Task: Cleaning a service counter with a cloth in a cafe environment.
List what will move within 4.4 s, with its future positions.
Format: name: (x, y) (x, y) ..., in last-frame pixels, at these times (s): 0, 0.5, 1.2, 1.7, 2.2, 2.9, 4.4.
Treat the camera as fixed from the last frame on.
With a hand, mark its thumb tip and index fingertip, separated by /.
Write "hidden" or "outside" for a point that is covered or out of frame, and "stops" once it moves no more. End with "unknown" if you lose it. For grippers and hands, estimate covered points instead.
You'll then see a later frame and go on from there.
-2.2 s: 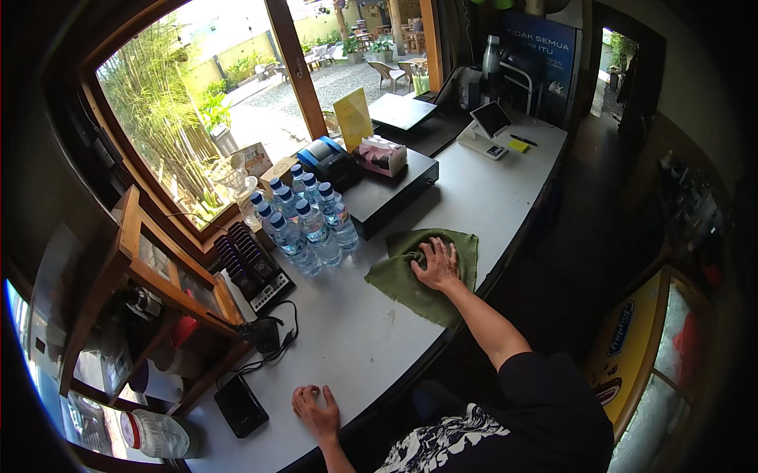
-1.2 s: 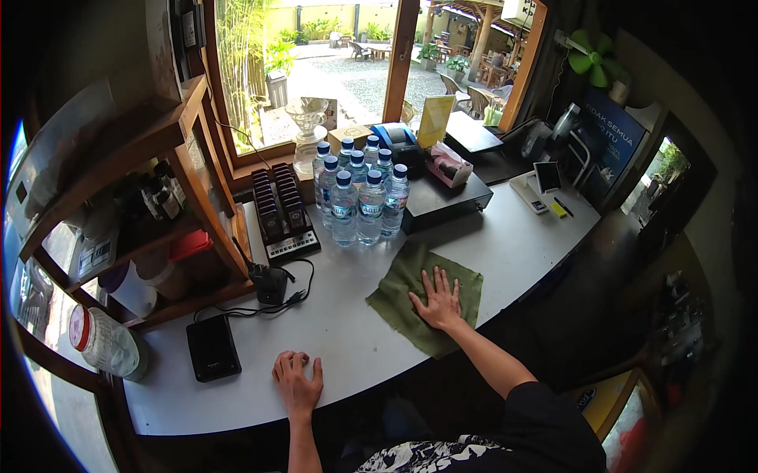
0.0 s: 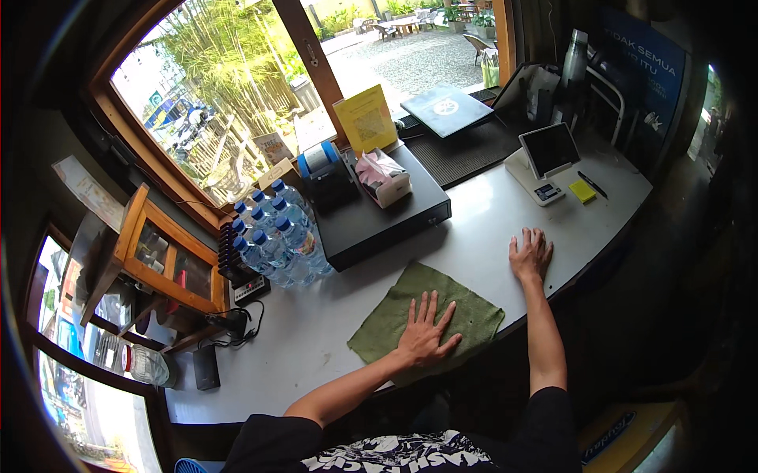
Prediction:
green cleaning cloth: (425, 322) (471, 279) (473, 282) (431, 323) (353, 359) (413, 332) (329, 357)
left hand: (459, 335)/(452, 299) (504, 286)/(502, 246) (503, 294)/(504, 253) (468, 335)/(462, 304) (385, 361)/(362, 335) (293, 375)/(296, 373) (288, 383)/(292, 383)
right hand: (514, 240)/(526, 229) (512, 240)/(523, 231) (512, 239)/(525, 232) (513, 256)/(523, 244) (466, 316)/(482, 295) (405, 312)/(414, 300) (321, 380)/(315, 356)

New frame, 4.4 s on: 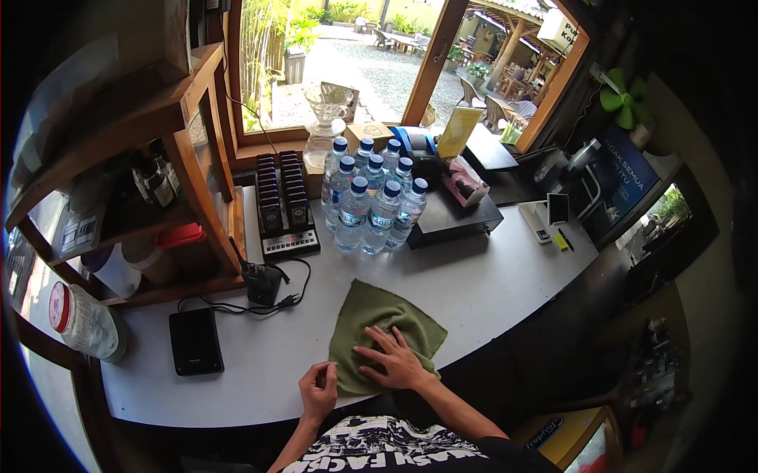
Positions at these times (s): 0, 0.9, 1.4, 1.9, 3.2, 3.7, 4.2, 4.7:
green cleaning cloth: (383, 336) (450, 302) (428, 333) (417, 335) (416, 318) (398, 323) (353, 356) (395, 356)
left hand: (333, 366)/(335, 366) (343, 365)/(342, 367) (342, 368)/(338, 385) (342, 368)/(338, 386) (342, 369)/(337, 388) (345, 371)/(340, 386) (371, 361)/(353, 344) (429, 383)/(431, 348)
right hand: (366, 362)/(364, 335) (437, 303)/(454, 283) (434, 319)/(447, 296) (400, 353)/(400, 321) (390, 329)/(404, 299) (367, 338)/(379, 303) (395, 407)/(395, 409) (390, 412)/(393, 412)

